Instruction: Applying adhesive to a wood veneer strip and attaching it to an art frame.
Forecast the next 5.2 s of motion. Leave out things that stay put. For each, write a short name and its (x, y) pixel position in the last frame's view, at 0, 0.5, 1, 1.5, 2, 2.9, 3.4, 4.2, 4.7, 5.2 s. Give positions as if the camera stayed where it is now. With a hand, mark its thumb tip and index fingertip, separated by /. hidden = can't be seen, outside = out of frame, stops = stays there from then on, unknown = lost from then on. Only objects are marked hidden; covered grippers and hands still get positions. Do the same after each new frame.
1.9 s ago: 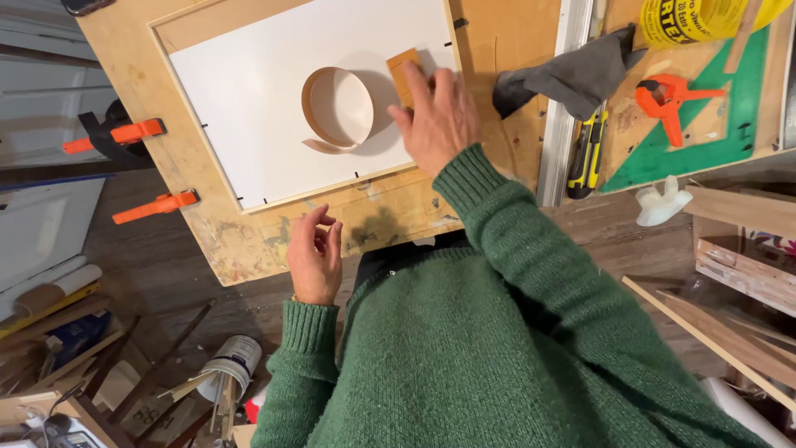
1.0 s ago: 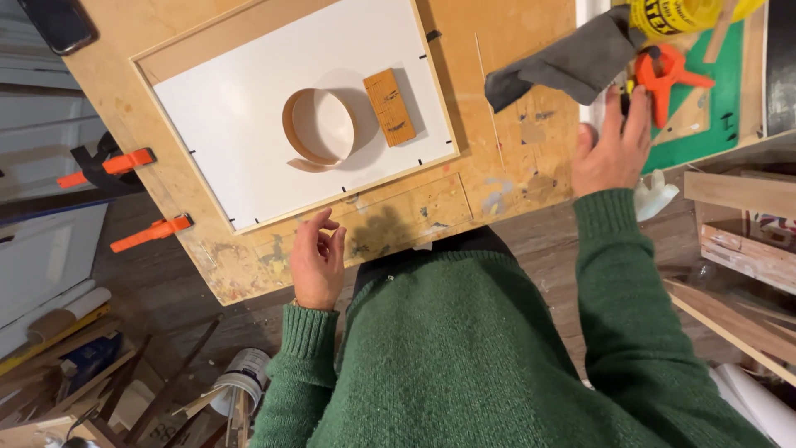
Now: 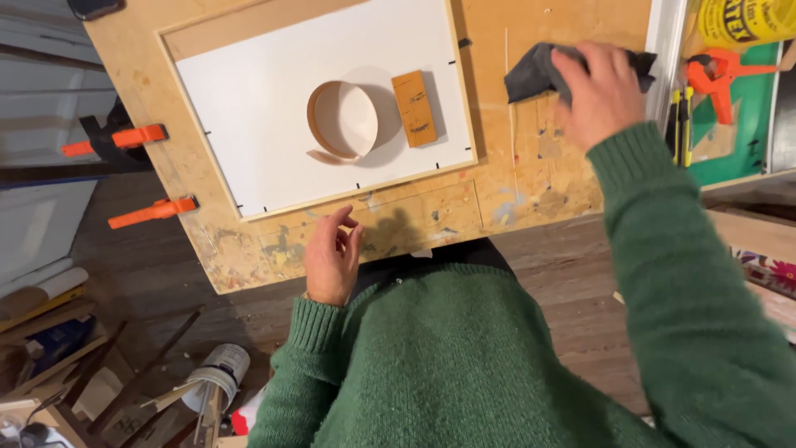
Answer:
tan veneer strip: (342, 121) (342, 121) (342, 121) (342, 121) (347, 124) (336, 244) (324, 273) (358, 276) (342, 303) (292, 220)
small orange-brown block: (414, 108) (414, 108) (414, 108) (414, 108) (504, 81) (399, 134) stops
dark gray cloth: (560, 70) (521, 39) (615, 246) (408, 120) stops
left hand: (359, 227)/(348, 205) (356, 231)/(346, 208) (349, 228)/(338, 210) (330, 207)/(325, 189) (316, 138)/(318, 134) (323, 234)/(324, 221) (310, 234)/(308, 233) (284, 256)/(284, 247) (303, 237)/(301, 237) (231, 189)/(226, 190)
right hand: (560, 107)/(561, 61) (558, 60)/(530, 48) (646, 234)/(635, 219) (428, 111)/(451, 54) (506, 102)/(544, 53) (358, 247)/(356, 238) (334, 253)/(338, 245) (374, 244)/(368, 259) (327, 235)/(331, 222) (325, 226)/(325, 227)

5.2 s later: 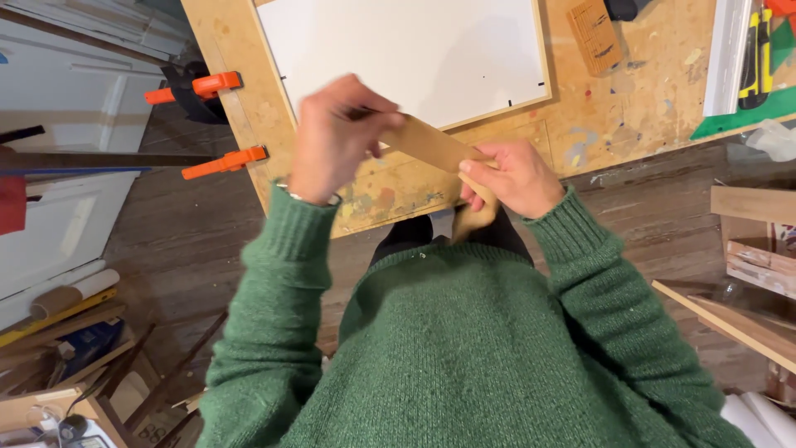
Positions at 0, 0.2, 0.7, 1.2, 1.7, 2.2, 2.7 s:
tan veneer strip: (445, 152) (419, 147) (398, 173) (445, 203) (448, 201) (437, 202) (446, 186)
left hand: (396, 113)/(392, 114) (330, 95)/(327, 94) (276, 136)/(273, 134) (325, 224)/(329, 226) (321, 236)/(329, 238) (333, 230)/(322, 218) (338, 217)/(329, 222)
right hand: (468, 164)/(459, 170) (481, 176)/(475, 183) (499, 195)/(496, 206) (553, 205)/(545, 192) (577, 185)/(560, 180) (544, 175)/(554, 149) (543, 157)/(563, 150)

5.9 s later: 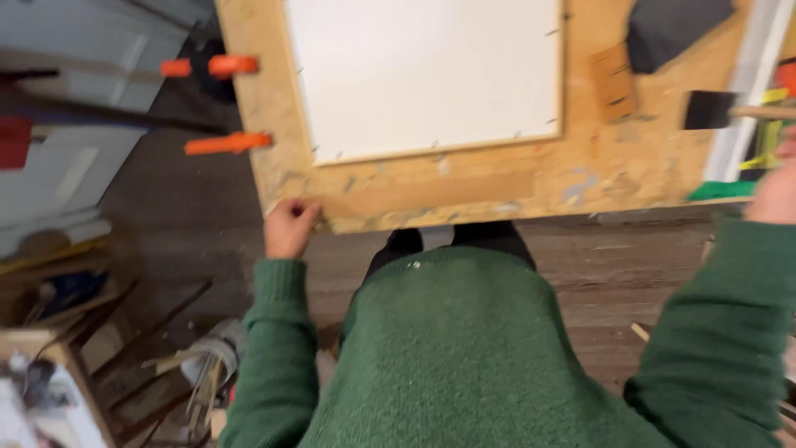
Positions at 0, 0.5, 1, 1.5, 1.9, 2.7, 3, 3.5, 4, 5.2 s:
black foam brush with wooden handle: hidden (398, 211) (395, 212) (558, 205) (430, 200) (542, 190) (461, 194) (444, 198) (413, 211) (360, 203)

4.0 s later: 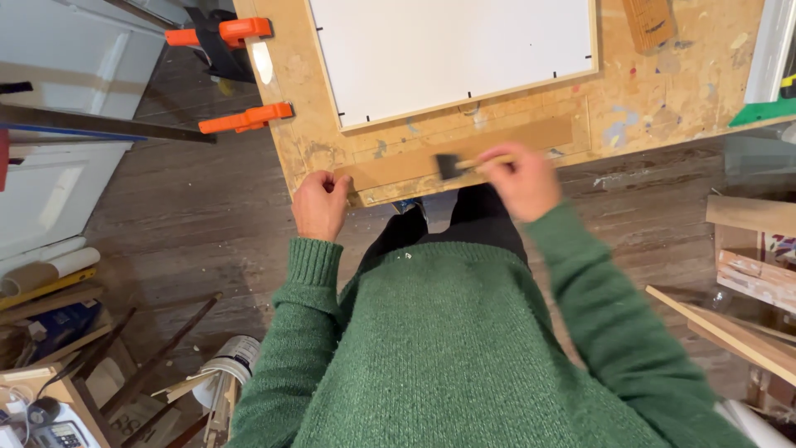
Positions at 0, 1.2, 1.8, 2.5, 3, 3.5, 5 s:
tan veneer strip: (458, 152) (472, 149) (456, 155) (455, 152) (392, 163) (539, 71) (415, 179)
black foam brush with wooden handle: (463, 164) (406, 163) (577, 123) hidden hidden (727, 13) (446, 181)
left hand: (346, 178)/(335, 186) (347, 178)/(336, 187) (347, 179)/(335, 186) (350, 179)/(341, 181) (400, 179)/(376, 126) (428, 207)/(439, 165) (330, 205)/(329, 209)
right hand: (489, 165)/(484, 160) (438, 165)/(433, 157) (611, 130)/(611, 120) (627, 84)/(624, 79) (396, 160)/(397, 144) outside (466, 178)/(466, 173)

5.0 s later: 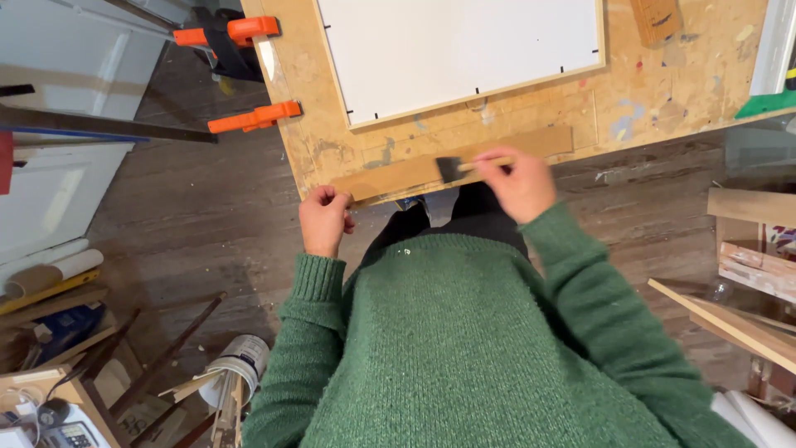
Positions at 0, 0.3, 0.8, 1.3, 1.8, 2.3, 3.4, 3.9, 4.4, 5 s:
tan veneer strip: (429, 168) (451, 166) (449, 165) (452, 165) (440, 164) (452, 163) (453, 158) (442, 169) (433, 179) (449, 161)
black foam brush with wooden handle: (463, 167) (552, 155) (617, 121) (520, 141) (473, 148) (631, 122) (674, 125) outside hidden hidden
left hand: (346, 196)/(344, 200) (345, 196)/(345, 200) (345, 196)/(344, 201) (345, 195)/(345, 198) (347, 193)/(347, 197) (346, 192)/(347, 195) (346, 188)/(345, 189) (344, 197)/(327, 184) (335, 209)/(321, 203) (336, 199)/(339, 184)
right hand: (483, 163)/(482, 159) (576, 151)/(574, 146) (634, 135)/(635, 125) (547, 128)/(555, 131) (498, 139)/(503, 143) (650, 115)/(656, 122) (708, 132)/(717, 134) outside outside (670, 98)/(679, 92)

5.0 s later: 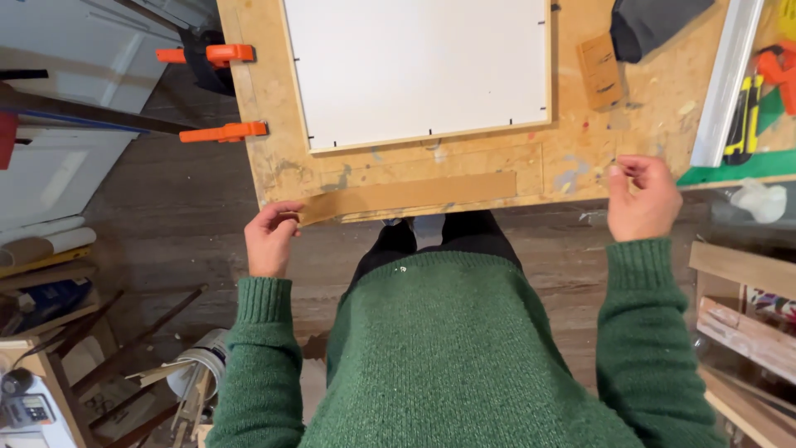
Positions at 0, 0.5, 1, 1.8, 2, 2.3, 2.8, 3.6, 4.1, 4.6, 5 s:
tan veneer strip: (408, 195) (404, 202) (398, 214) (426, 154) (428, 146) (425, 146) (426, 143) (435, 136) stops
left hand: (292, 219)/(297, 205) (295, 226)/(297, 219) (296, 233)/(294, 223) (301, 163)/(295, 161) (313, 164)/(297, 155) (313, 166)/(291, 155) (314, 163)/(294, 149) stops
right hand: (617, 167)/(626, 163) (469, 212)/(471, 198) (406, 237)/(434, 212) (557, 166)/(564, 165) (561, 145)/(567, 144) (548, 136)/(559, 127) (553, 135)/(561, 143) (558, 130)/(562, 131) stops

